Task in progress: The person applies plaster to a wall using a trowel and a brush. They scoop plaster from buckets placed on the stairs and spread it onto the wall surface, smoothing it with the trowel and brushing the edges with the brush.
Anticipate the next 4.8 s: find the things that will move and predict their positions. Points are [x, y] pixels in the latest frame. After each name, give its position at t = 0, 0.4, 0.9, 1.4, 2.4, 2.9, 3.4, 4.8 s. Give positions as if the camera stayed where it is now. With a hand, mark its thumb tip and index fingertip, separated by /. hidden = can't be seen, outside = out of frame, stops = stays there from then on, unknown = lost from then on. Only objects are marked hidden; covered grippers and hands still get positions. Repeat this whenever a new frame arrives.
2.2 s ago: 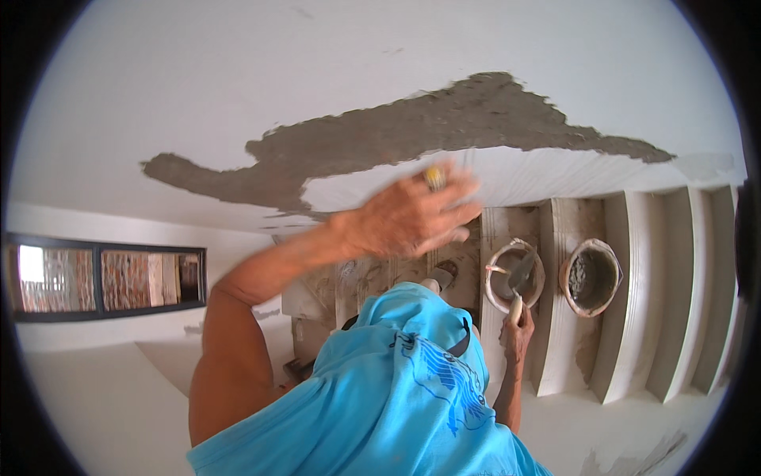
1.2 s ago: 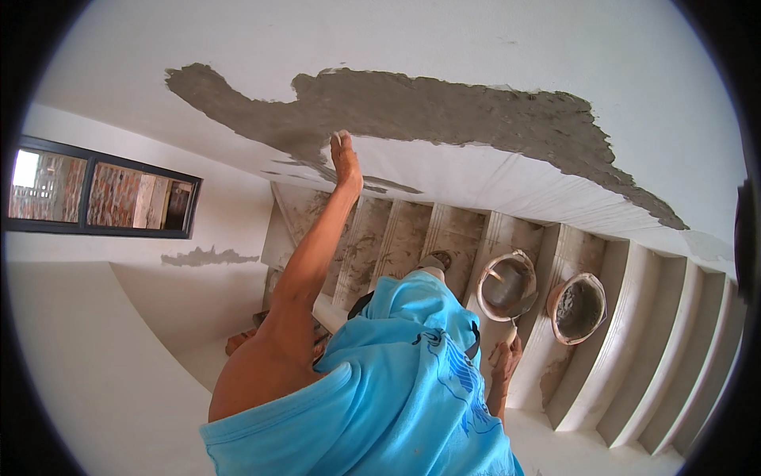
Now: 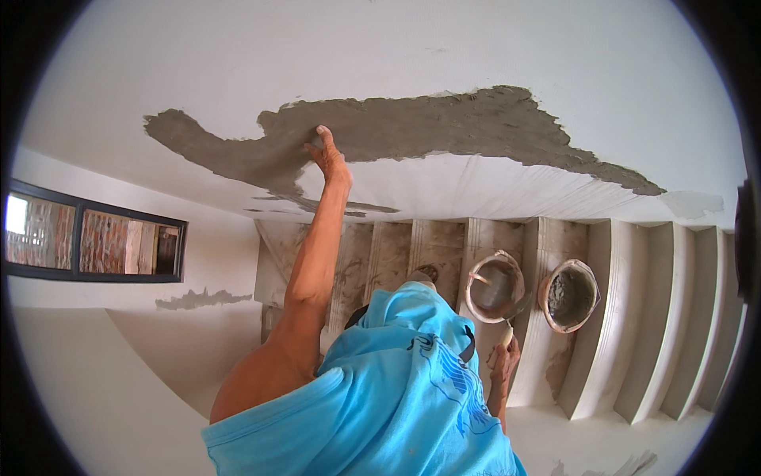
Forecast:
metal trowel with wooden handle: [509, 321] [508, 325] [507, 324] [508, 324] [508, 313] [506, 302] [518, 293] [560, 303]
left hand: [321, 124]/[304, 147] [318, 128]/[303, 148] [347, 171]/[335, 159] [381, 153]/[350, 140] [467, 1]/outside [505, 7]/outside [515, 7]/outside outside
right hand: [503, 345]/[503, 334] [498, 350]/[503, 335] [500, 348]/[500, 337] [498, 351]/[500, 338] [484, 338]/[483, 335] [480, 322]/[492, 316] [491, 327]/[509, 318] [553, 316]/[555, 316]

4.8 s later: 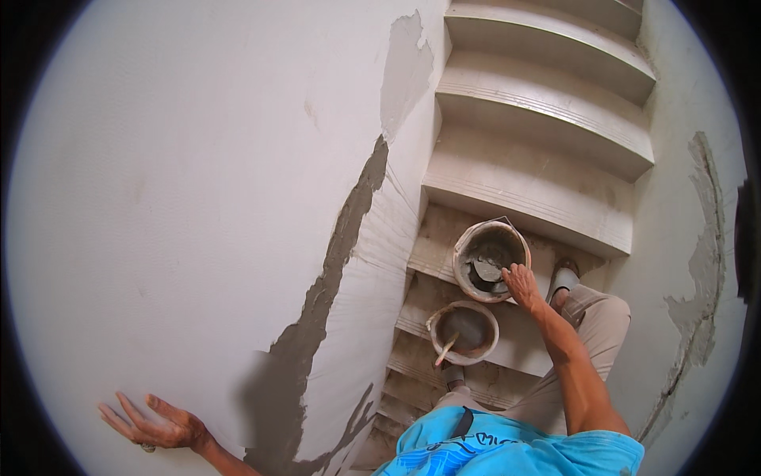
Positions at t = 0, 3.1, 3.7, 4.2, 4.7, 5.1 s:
metal trowel with wooden handle: [496, 275] [479, 264] stops
paintbrush with wooden handle: [446, 350] [461, 348] [454, 114] [432, 64] [418, 119] [411, 124]
right hand: [510, 279]/[510, 276] [481, 360]/[474, 355] [480, 128]/[476, 118] [466, 77]/[453, 65] [453, 134]/[439, 118] [434, 152]/[425, 139]

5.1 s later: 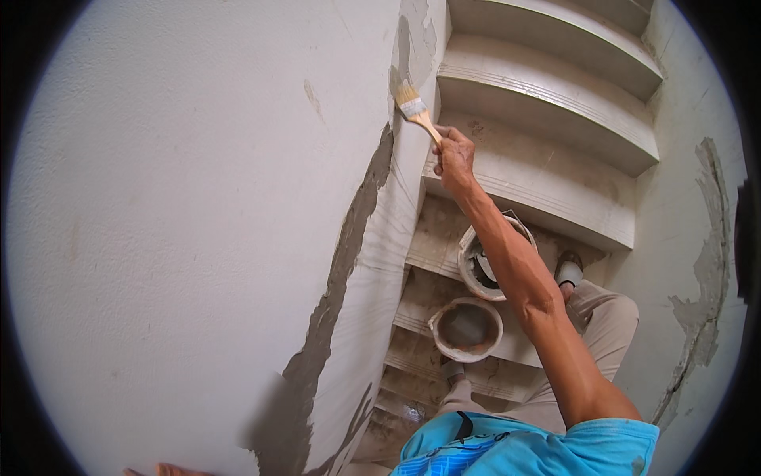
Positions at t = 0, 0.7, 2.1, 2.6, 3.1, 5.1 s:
paintbrush with wooden handle: [416, 112] [429, 118] [465, 342] [465, 297] [404, 139] [469, 344]
right hand: [441, 144]/[430, 129] [456, 144]/[446, 139] [474, 349]/[473, 346] [488, 310]/[479, 301] [440, 163]/[433, 142] [472, 349]/[470, 344]

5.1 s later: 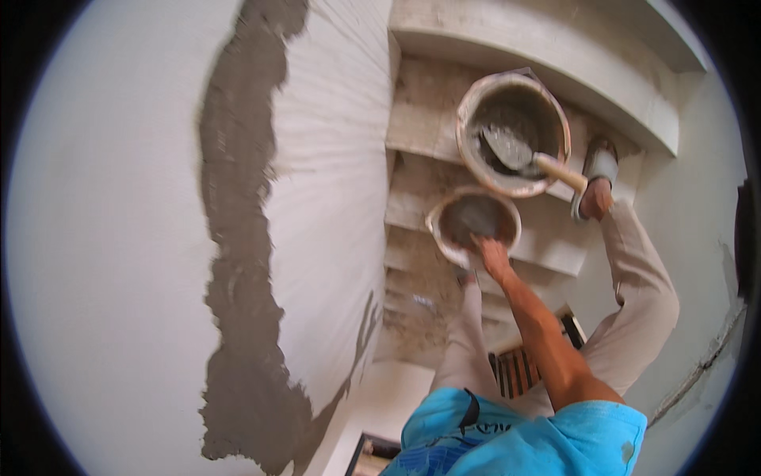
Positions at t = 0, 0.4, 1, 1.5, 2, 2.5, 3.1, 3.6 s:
paintbrush with wooden handle: [478, 240] [470, 235] hidden hidden hidden hidden hidden [443, 138]
right hand: [481, 246]/[479, 239] [502, 242]/[490, 236] unknown

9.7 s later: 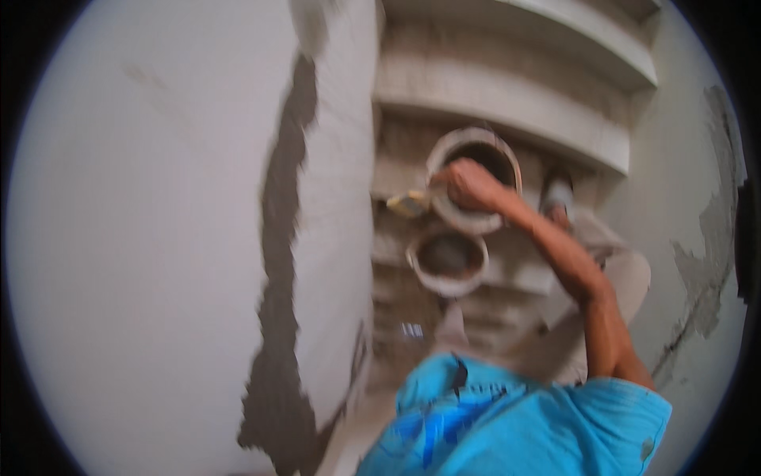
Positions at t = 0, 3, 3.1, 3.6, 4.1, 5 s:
paintbrush with wooden handle: [415, 202] outside outside outside outside outside
right hand: [454, 189]/[434, 183] [416, 11]/outside [410, 3]/outside outside outside outside

